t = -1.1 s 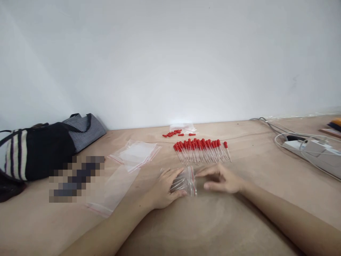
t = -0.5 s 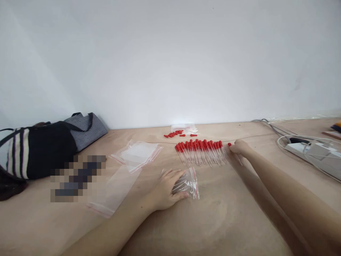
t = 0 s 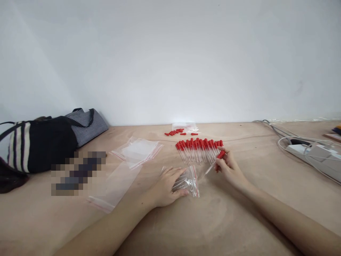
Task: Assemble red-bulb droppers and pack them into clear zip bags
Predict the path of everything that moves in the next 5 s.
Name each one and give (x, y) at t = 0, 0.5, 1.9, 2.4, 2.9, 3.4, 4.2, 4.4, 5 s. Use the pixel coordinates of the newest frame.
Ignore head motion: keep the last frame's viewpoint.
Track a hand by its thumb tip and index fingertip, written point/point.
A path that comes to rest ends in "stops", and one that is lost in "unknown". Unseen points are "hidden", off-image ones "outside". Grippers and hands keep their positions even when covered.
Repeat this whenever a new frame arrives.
red-bulb dropper: (216, 161) (194, 178) (186, 184) stops
red-bulb dropper: hidden hidden (224, 149) (223, 148) (226, 143) (214, 166) (185, 179) stops
left hand: (189, 194)/(188, 171) (188, 193)/(189, 171) (184, 193)/(186, 177) stops
right hand: (216, 158)/(218, 148) (199, 179)/(195, 175) (221, 144)/(224, 144) (216, 144)/(220, 145) (225, 145)/(226, 146) (215, 166)/(217, 166) (193, 177)/(189, 181) (204, 162)/(201, 163) (218, 141)/(221, 142)

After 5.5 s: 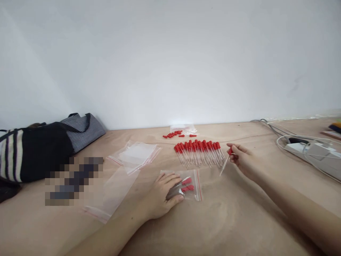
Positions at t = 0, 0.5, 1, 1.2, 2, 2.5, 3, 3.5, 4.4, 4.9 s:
red-bulb dropper: (226, 160) (204, 173) (219, 167) (215, 170) (185, 180) hidden hidden hidden hidden hidden
red-bulb dropper: hidden hidden hidden hidden hidden hidden hidden (223, 155) (214, 167) (206, 175)
right hand: (230, 146)/(228, 146) (213, 165)/(211, 165) (229, 157)/(227, 157) (224, 160)/(221, 160) (192, 184)/(192, 184) (190, 188)/(191, 185) (192, 193)/(194, 193) (220, 151)/(223, 153) (210, 168)/(214, 161) (212, 167)/(207, 170)

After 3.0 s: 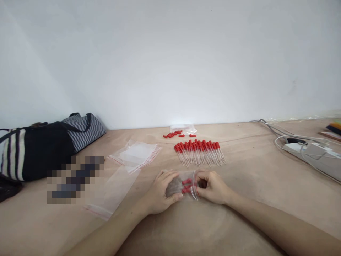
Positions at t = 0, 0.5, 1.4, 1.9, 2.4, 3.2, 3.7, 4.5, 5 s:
red-bulb dropper: hidden (222, 154) (214, 165) (205, 173) (201, 178) (185, 178) hidden hidden hidden
red-bulb dropper: hidden hidden hidden hidden hidden hidden hidden (225, 149) (213, 167)
right hand: (192, 191)/(194, 191) (219, 151)/(223, 153) (209, 167)/(214, 160) (212, 166)/(206, 169) (200, 180)/(202, 180) (193, 183)/(193, 190) (191, 184)/(192, 188) (221, 147)/(221, 146) (214, 165)/(215, 157)

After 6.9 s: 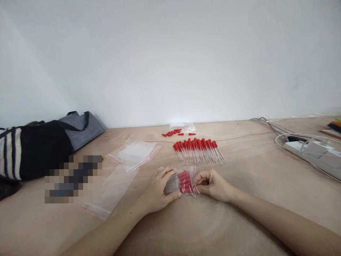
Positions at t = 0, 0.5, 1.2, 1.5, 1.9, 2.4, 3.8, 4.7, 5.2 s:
clear zip bag: (179, 181) (181, 184) (177, 177) (176, 172) (177, 170) (179, 171) (180, 170) (182, 170) (182, 172)
left hand: (179, 194)/(177, 174) (180, 196)/(181, 174) (179, 204)/(182, 185) (177, 193)/(183, 191) (181, 188)/(184, 184) (177, 185)/(180, 186) (177, 185)/(181, 186) (175, 186)/(180, 186) (172, 185)/(176, 186)
right hand: (192, 193)/(194, 189) (203, 175)/(197, 169) (191, 187)/(190, 188) (192, 184)/(191, 183) (192, 184)/(195, 185) (194, 186)/(193, 186) (185, 185)/(185, 186) (184, 187)/(183, 186) (198, 181)/(196, 180)

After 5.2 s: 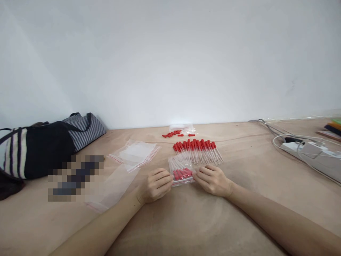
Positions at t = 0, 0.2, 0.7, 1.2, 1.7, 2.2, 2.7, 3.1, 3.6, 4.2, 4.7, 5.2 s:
clear zip bag: (181, 170) (179, 171) (181, 182) (234, 143) (231, 148) stops
clear zip bag: (111, 190) (111, 190) (111, 190) (140, 188) (166, 186) (164, 187) (169, 187) stops
right hand: (197, 180)/(195, 179) (195, 179)/(191, 179) (198, 181)/(191, 183) (248, 148)/(243, 144) (249, 154)/(240, 149) (220, 162)/(214, 164) (188, 189)/(178, 189) (194, 185)/(185, 185) (196, 194)/(189, 196) (193, 195)/(185, 192) (194, 223)/(176, 199) (197, 224)/(179, 205)

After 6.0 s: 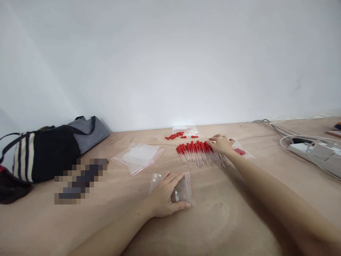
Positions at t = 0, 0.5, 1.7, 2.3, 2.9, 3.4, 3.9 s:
clear zip bag: (173, 189) (174, 189) (175, 191) (180, 191) (183, 189) stops
red-bulb dropper: (213, 149) (213, 145) (181, 195) (180, 194) (183, 191) stops
red-bulb dropper: hidden hidden hidden hidden (204, 148) (216, 154) (203, 181)
left hand: (190, 209)/(185, 174) (190, 209)/(186, 175) (193, 213)/(192, 178) (179, 212)/(182, 185) (182, 207)/(186, 185) (182, 206)/(185, 184) (182, 205)/(183, 183)
right hand: (207, 141)/(209, 142) (211, 132)/(212, 135) (192, 193)/(187, 195) (197, 188)/(192, 192) (200, 142)/(202, 143) (219, 142)/(220, 145) (209, 175)/(210, 175)

